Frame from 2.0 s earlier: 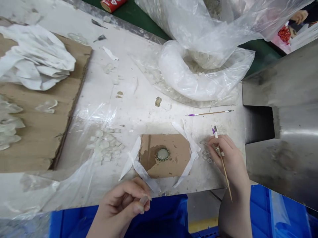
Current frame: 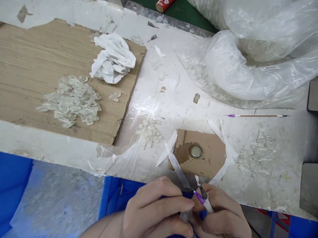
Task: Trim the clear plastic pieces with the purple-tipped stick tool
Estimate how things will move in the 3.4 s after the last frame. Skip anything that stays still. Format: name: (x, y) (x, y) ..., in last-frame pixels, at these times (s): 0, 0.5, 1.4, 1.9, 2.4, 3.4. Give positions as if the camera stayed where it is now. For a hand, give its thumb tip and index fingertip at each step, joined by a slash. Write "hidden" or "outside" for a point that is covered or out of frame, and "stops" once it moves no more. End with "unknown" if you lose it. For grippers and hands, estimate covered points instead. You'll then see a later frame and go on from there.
purple-tipped wooden stick tool: (209, 208) (217, 200) (230, 188) (229, 189) (252, 197) (245, 190)
clear plastic piece: (185, 216) (186, 217) (104, 94) stops
left hand: (195, 233)/(204, 203) (205, 215)/(199, 199) (136, 133)/(144, 134) (158, 166)/(174, 168) (184, 185)/(185, 191) (181, 182)/(185, 180)

